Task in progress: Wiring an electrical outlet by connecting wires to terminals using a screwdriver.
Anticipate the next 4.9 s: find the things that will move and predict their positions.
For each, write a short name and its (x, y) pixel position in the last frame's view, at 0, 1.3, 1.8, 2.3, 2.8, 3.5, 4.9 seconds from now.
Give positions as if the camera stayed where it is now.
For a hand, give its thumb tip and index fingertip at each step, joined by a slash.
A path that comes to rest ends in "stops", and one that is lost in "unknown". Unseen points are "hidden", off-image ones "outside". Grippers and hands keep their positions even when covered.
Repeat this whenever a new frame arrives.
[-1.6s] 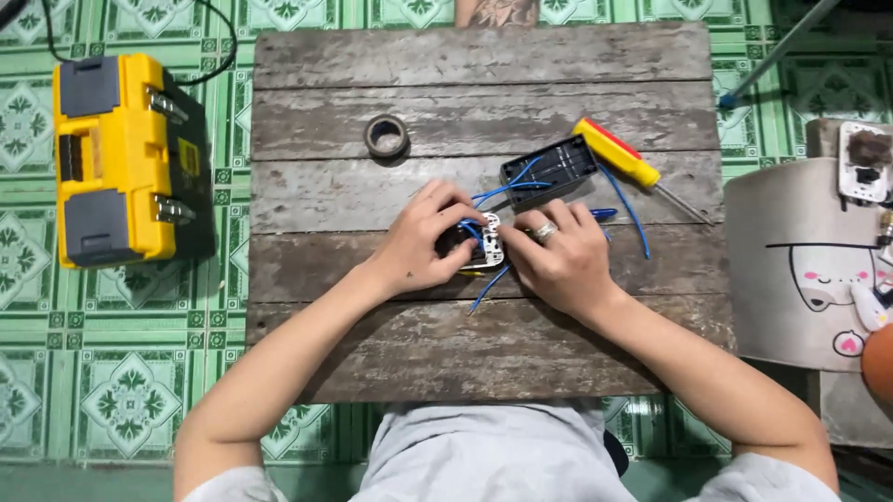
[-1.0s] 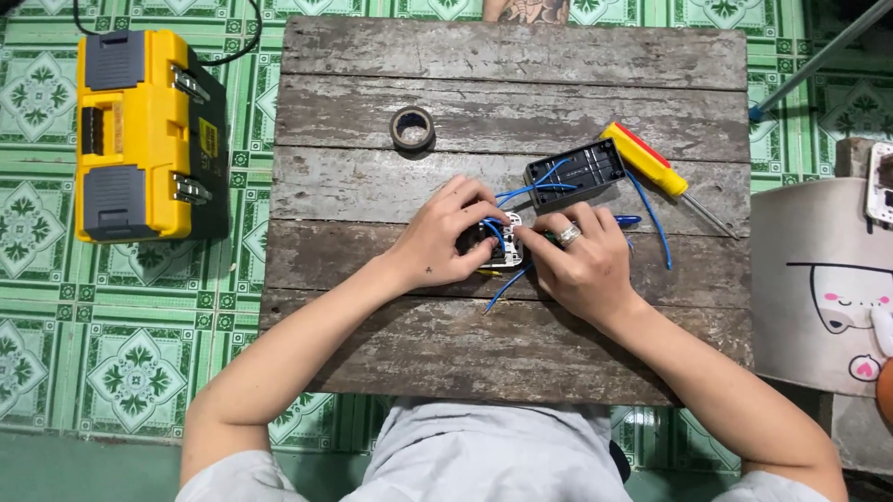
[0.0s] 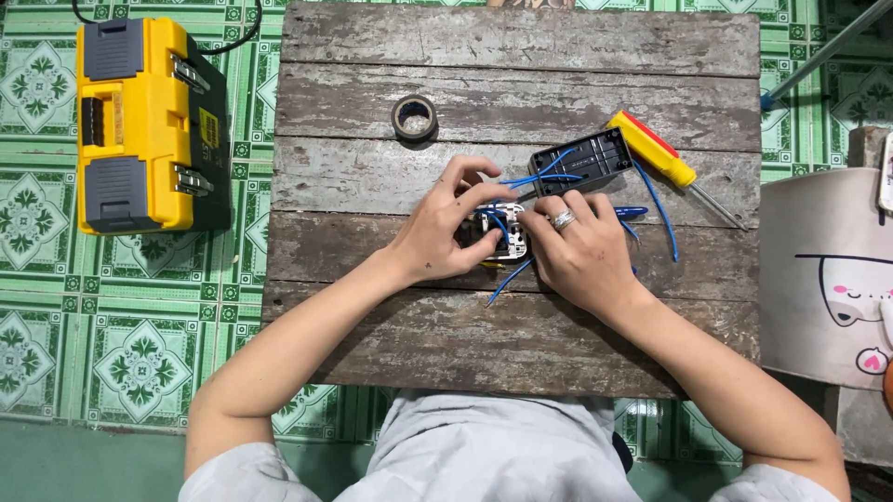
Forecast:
white electrical outlet with blue wires: (501, 233) (522, 222) (518, 228) (514, 229) (515, 226) (510, 227) (502, 224)
small green-handled screwdriver: hidden hidden (596, 219) (555, 236) (539, 236) (542, 225) (547, 209)
left hand: (500, 231)/(512, 198) (507, 237)/(513, 210) (510, 243)/(514, 222) (509, 239)/(514, 230) (510, 239)/(513, 226) (513, 237)/(514, 223) (512, 229)/(513, 208)
right hand: (534, 216)/(524, 216) (585, 223)/(561, 191) (582, 224)/(601, 197) (563, 234)/(567, 225) (546, 236)/(539, 226) (539, 225)/(534, 209) (517, 217)/(519, 187)

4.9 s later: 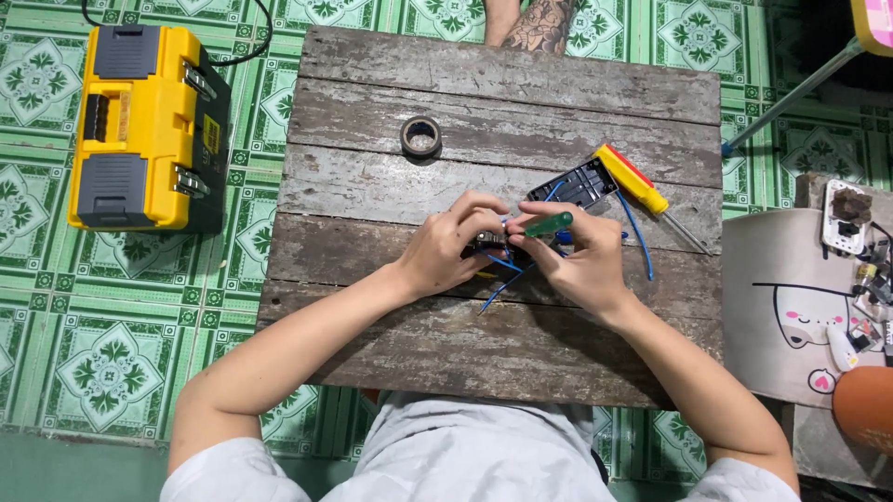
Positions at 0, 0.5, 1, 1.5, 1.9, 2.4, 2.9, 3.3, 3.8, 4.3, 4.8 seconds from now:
small green-handled screwdriver: (540, 227) (539, 226) (543, 230) (527, 242) (531, 229) (531, 227) (531, 227) (530, 227) (526, 228) (520, 232) (511, 232)
left hand: (504, 247)/(506, 227) (511, 247)/(504, 249) (513, 249)/(506, 252) (510, 252)/(505, 256) (505, 260)/(499, 258) (505, 262)/(497, 262) (509, 275)/(505, 263) (478, 263)/(492, 224) (486, 260)/(497, 234) (489, 260)/(497, 235) (492, 261)/(490, 241)
right hand: (511, 234)/(516, 205) (517, 235)/(515, 217) (519, 237)/(517, 221) (515, 240)/(511, 237) (516, 238)/(517, 239) (513, 238)/(515, 202) (517, 241)/(518, 203) (518, 238)/(517, 212) (509, 238)/(515, 225) (507, 236)/(514, 234) (503, 239)/(500, 235)

